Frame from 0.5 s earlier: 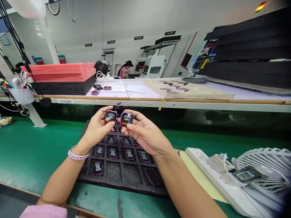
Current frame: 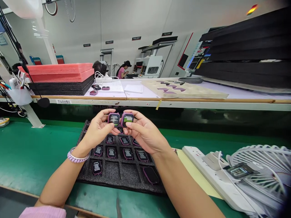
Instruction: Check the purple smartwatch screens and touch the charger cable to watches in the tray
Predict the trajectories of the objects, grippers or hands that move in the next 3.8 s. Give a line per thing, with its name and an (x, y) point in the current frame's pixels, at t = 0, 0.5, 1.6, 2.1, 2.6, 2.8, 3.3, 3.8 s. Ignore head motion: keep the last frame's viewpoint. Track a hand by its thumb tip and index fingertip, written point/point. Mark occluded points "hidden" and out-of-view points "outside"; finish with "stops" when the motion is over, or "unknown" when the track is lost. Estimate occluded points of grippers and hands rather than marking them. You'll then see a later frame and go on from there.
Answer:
purple smartwatch: (114, 119) (114, 119) (115, 118) (115, 105) (114, 87) (114, 77) (108, 75) (108, 78)
purple smartwatch: (128, 120) (128, 119) (129, 118) (134, 88) (149, 69) (142, 67) (136, 70) (135, 75)
right hand: (124, 123)/(124, 113) (124, 124)/(124, 112) (130, 115)/(125, 112) (137, 78)/(132, 80) (158, 54)/(135, 58) (148, 77)/(140, 55) (135, 86)/(133, 57) (133, 91)/(132, 63)

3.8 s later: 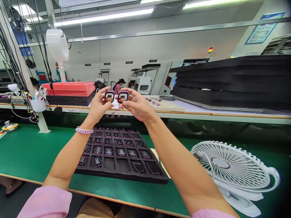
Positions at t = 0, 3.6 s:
purple smartwatch: (110, 96) (112, 149)
purple smartwatch: (123, 97) (121, 144)
left hand: (112, 104)/(110, 88) (115, 153)/(115, 147)
right hand: (121, 104)/(122, 91) (121, 150)/(120, 140)

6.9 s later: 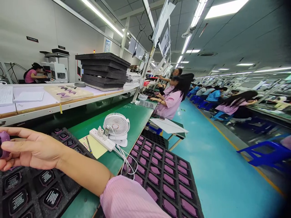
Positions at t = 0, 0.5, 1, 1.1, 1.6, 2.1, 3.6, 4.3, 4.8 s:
purple smartwatch: (4, 144) outside outside outside outside outside outside outside outside

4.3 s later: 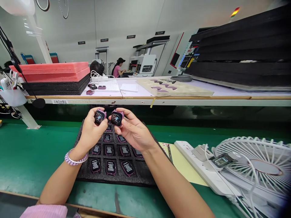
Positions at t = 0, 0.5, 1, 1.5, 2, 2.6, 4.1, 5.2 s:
purple smartwatch: (100, 117) (100, 117) (103, 115) (104, 116) (104, 117) (105, 117) (109, 118) (107, 117)
right hand: (121, 120)/(117, 111) (121, 121)/(116, 111) (119, 115)/(116, 110) (122, 113)/(117, 110) (117, 122)/(116, 112) (118, 121)/(116, 112) (120, 116)/(119, 111) (118, 123)/(117, 111)

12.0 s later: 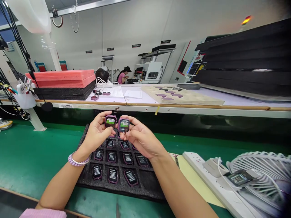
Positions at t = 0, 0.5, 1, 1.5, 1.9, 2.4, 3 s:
purple smartwatch: (110, 122) (112, 123) (115, 102) (118, 80) (113, 81) (111, 85) (105, 89)
purple smartwatch: (124, 125) (127, 125) (129, 103) (141, 77) (138, 78) (133, 84) (137, 90)
left hand: (114, 129)/(111, 114) (113, 124)/(112, 114) (113, 106)/(115, 93) (115, 85)/(118, 66) (107, 93)/(113, 66) (116, 99)/(111, 70) (112, 98)/(106, 77)
right hand: (126, 135)/(121, 118) (124, 125)/(124, 118) (129, 104)/(127, 96) (146, 65)/(138, 63) (141, 88)/(134, 66) (134, 99)/(129, 72) (136, 101)/(134, 79)

